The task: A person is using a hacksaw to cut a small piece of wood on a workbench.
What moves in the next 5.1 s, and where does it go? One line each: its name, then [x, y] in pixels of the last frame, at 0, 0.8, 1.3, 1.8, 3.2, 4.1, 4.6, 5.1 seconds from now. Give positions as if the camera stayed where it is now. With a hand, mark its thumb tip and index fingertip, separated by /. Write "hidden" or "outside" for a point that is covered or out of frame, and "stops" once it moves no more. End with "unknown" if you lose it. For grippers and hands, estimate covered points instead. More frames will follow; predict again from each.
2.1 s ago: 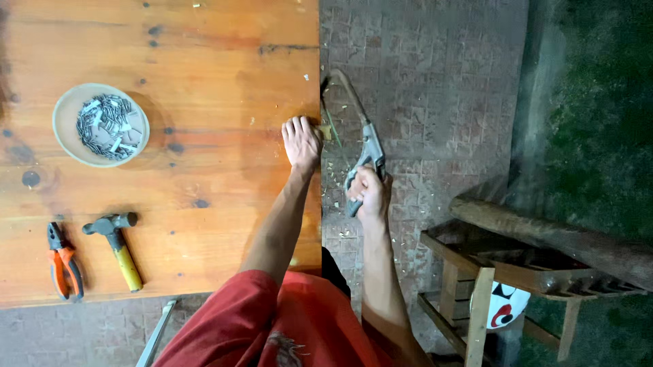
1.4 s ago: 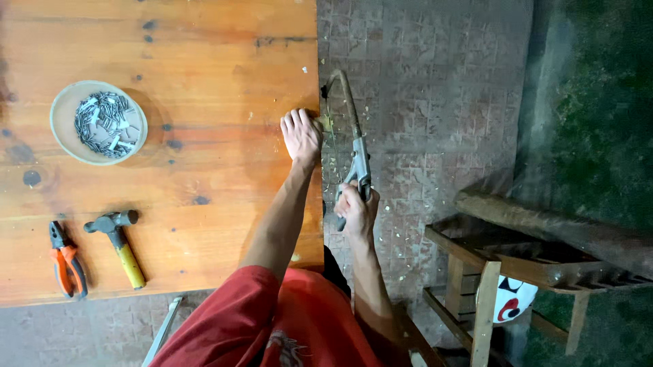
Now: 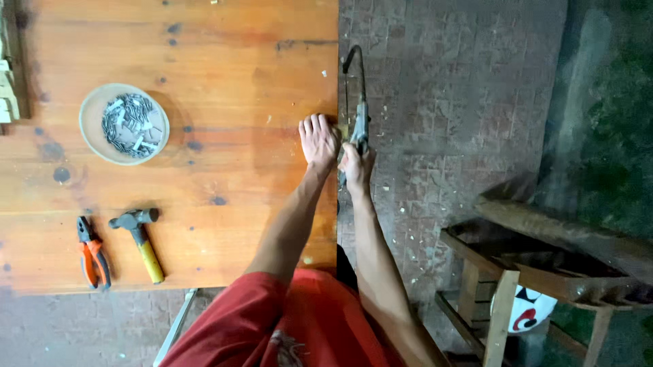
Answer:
hacksaw with grey handle: [360, 110] [361, 138] [359, 111] [367, 135] [368, 132] [359, 105] [367, 148] [366, 125]
left hand: [332, 132]/[323, 124] [331, 123]/[324, 113] [331, 127]/[326, 117] [332, 128]/[326, 117] [331, 123]/[324, 110] [333, 126]/[328, 118] stops
right hand: [344, 145]/[346, 160] [348, 183]/[348, 197] [346, 150]/[348, 161] [351, 174]/[351, 190] [351, 161]/[359, 182] [348, 123]/[346, 139] [353, 183]/[349, 206] [352, 154]/[349, 168]

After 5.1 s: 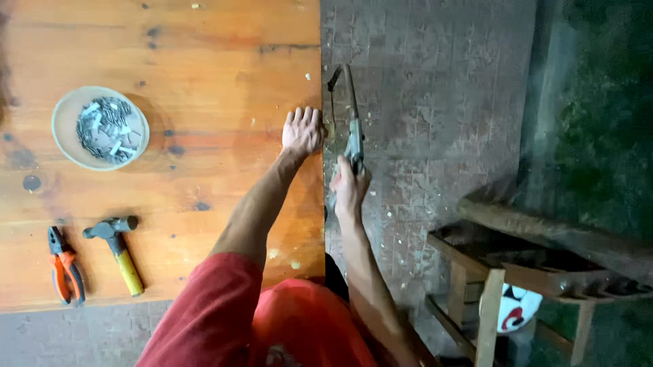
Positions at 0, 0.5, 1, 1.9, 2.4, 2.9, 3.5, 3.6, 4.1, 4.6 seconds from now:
hacksaw with grey handle: [354, 126] [357, 134] [346, 130] [348, 130] [348, 133] [347, 138] [344, 142] [345, 144] [359, 143] [346, 146]
left hand: [321, 131]/[316, 121] [320, 127]/[314, 117] [321, 141]/[313, 129] [319, 143]/[315, 124] [326, 139]/[315, 122] [301, 130]/[301, 133] [294, 133]/[288, 147] [291, 139]/[284, 132] [310, 149]/[308, 135] [315, 143]/[309, 125]
right hand: [340, 156]/[338, 169] [351, 167]/[349, 190] [340, 165]/[339, 185] [335, 161]/[332, 178] [335, 169]/[333, 188] [337, 171]/[334, 188] [332, 177]/[333, 195] [334, 177]/[333, 196] [348, 173]/[348, 192] [335, 185]/[335, 205]

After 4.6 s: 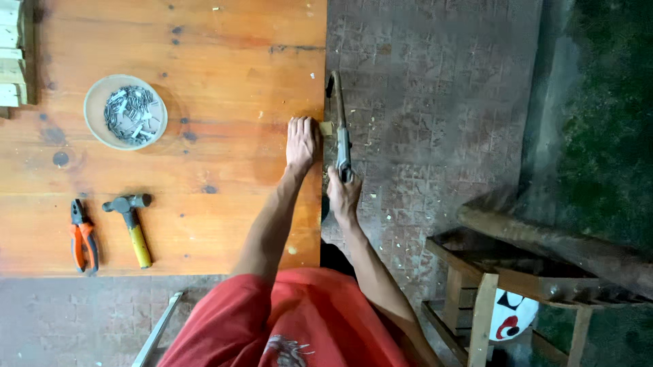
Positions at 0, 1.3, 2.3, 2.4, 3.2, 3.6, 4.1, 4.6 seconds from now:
hacksaw with grey handle: [342, 135] [343, 137] [348, 134] [345, 125] [348, 135] [346, 118] [343, 127] [350, 134]
right hand: [330, 169]/[329, 187] [331, 175]/[331, 193] [334, 165]/[337, 182] [332, 155]/[334, 173] [332, 170]/[334, 186] [332, 147]/[333, 162] [329, 152]/[334, 165] [333, 161]/[335, 175]

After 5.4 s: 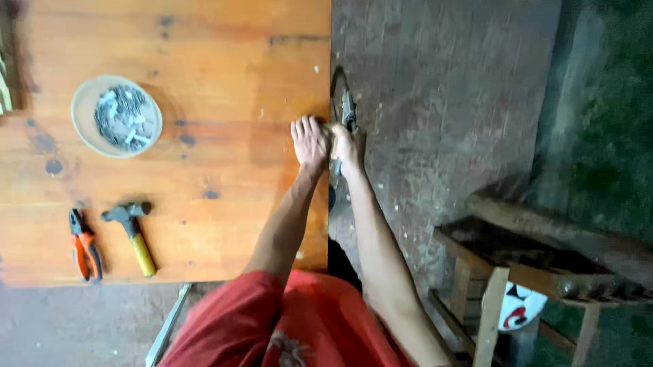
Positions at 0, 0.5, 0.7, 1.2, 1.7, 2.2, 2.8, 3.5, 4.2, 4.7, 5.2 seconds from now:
hacksaw with grey handle: [347, 110] [369, 124] [382, 136] [368, 142] [347, 107] [348, 111] [347, 114] [358, 139] [365, 126] [360, 113] [358, 156]
small piece of wood: [324, 128] [327, 120] [323, 123] [323, 120] [321, 122] [323, 121] [323, 115] [321, 129] [325, 120] stops
right hand: [337, 120]/[340, 141] [355, 145]/[359, 163] [368, 169]/[373, 192] [355, 177]/[362, 198] [337, 131]/[339, 145] [337, 137]/[338, 150] [337, 133]/[344, 152] [345, 168]/[345, 191] [346, 163]/[351, 183] [349, 147]/[353, 164] [336, 204]/[338, 224]

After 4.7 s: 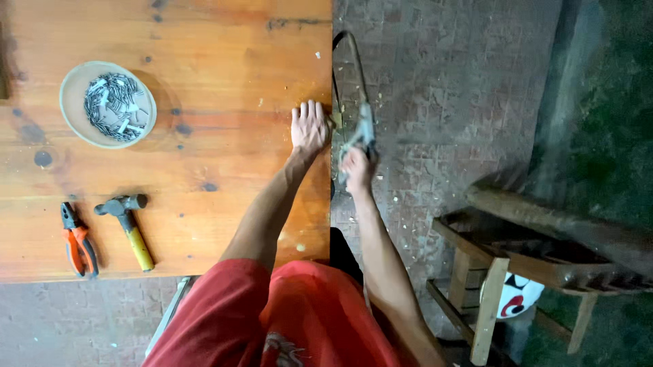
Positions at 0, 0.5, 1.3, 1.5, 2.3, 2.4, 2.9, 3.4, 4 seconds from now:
hacksaw with grey handle: [364, 110] [362, 154] [361, 135] [358, 137] [358, 111] [356, 111] [366, 118] [381, 129] [379, 156]
small piece of wood: [328, 120] [328, 122] [328, 126] [328, 125] [329, 130] stops
left hand: [329, 120]/[319, 112] [328, 123]/[320, 115] [329, 128]/[322, 118] [329, 125]/[321, 116] [330, 130]/[324, 123] [330, 130]/[323, 124] [333, 148]/[324, 125] [330, 146]/[322, 128] [325, 145]/[324, 124]
right hand: [352, 145]/[357, 163] [340, 204]/[342, 225] [342, 179]/[345, 198] [340, 179]/[340, 195] [340, 140]/[342, 154] [339, 140]/[342, 156] [355, 135]/[356, 151] [397, 146]/[398, 164] [366, 191]/[375, 210]

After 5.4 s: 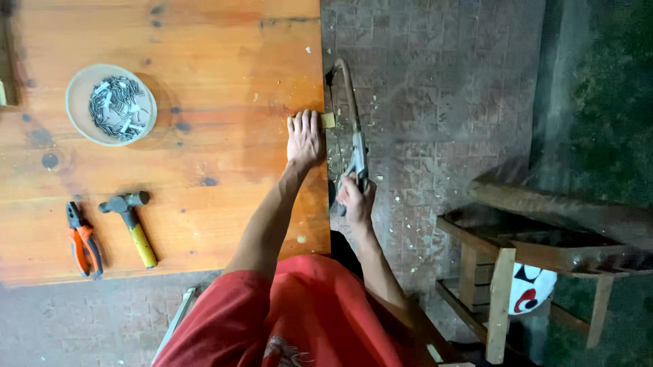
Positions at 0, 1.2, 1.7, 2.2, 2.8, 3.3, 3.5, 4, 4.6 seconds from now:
hacksaw with grey handle: [356, 135] [344, 114] [353, 113] [349, 112] [353, 112] [349, 112] [356, 111] [367, 113] [369, 126]
right hand: [343, 171]/[345, 191] [332, 149]/[337, 165] [339, 146]/[342, 163] [334, 148]/[338, 164] [341, 147]/[341, 165] [334, 153]/[336, 169] [341, 148]/[342, 169] [357, 144]/[362, 161] [355, 169]/[361, 189]

